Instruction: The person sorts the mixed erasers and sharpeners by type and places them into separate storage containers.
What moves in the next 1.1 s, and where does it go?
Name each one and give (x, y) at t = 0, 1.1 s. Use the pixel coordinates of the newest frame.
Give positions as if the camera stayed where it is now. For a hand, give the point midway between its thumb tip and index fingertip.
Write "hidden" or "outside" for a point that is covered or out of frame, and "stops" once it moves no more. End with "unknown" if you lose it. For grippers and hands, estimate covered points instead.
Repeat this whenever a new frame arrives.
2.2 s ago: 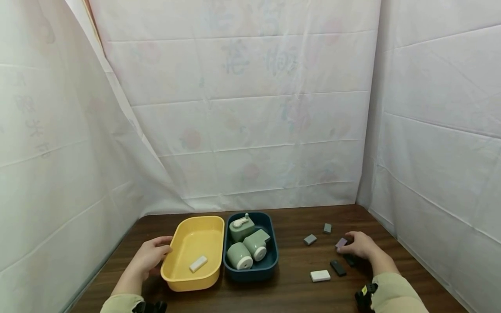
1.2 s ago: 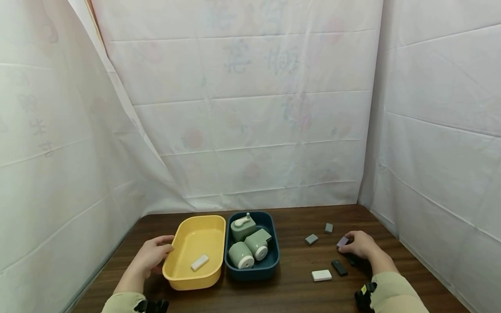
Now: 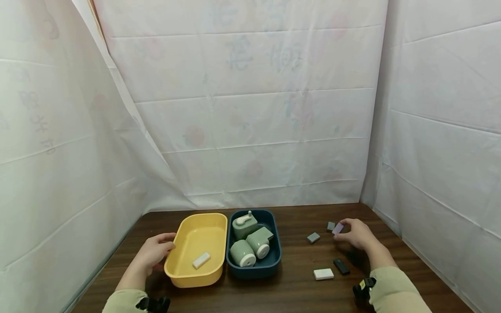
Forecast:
purple eraser: (338, 229) (329, 217)
right hand: (333, 231) (323, 219)

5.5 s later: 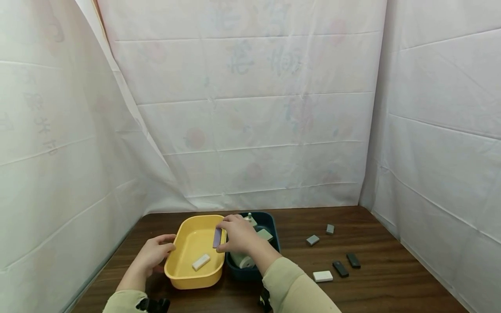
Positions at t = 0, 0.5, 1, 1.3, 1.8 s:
purple eraser: (218, 237) (211, 265) stops
right hand: (209, 241) (211, 237) (220, 230) (230, 225) (245, 219)

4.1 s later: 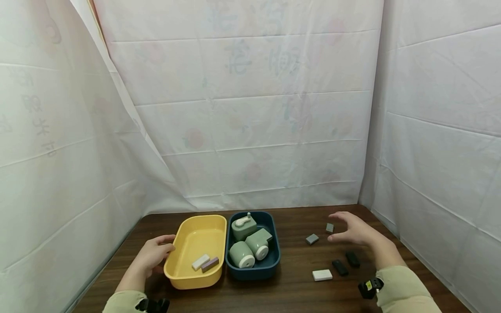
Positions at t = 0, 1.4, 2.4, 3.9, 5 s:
black eraser: (353, 259) (353, 259) (353, 258) (342, 247) (325, 235)
right hand: (323, 229) (344, 249) (347, 260) (336, 248) (318, 237)

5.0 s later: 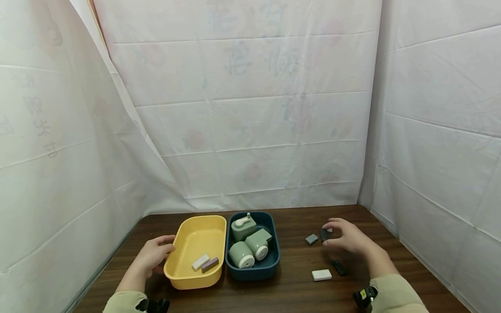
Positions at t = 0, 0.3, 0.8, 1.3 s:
black eraser: (324, 235) (316, 230) (300, 224) (282, 218)
right hand: (317, 237) (309, 232) (293, 226) (275, 220)

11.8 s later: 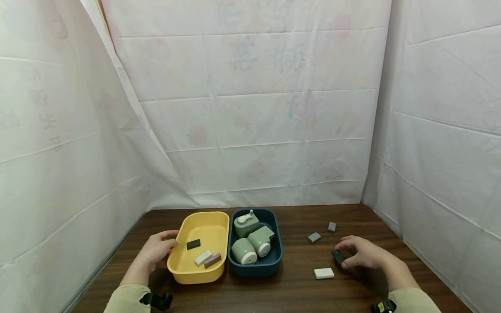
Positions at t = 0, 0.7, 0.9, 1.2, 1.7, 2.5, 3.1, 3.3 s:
black eraser: (339, 257) (334, 246) (332, 244) (328, 238) (322, 232) (306, 224) (287, 215) (279, 212)
right hand: (333, 259) (328, 249) (326, 246) (322, 241) (316, 234) (300, 225) (281, 216) (273, 214)

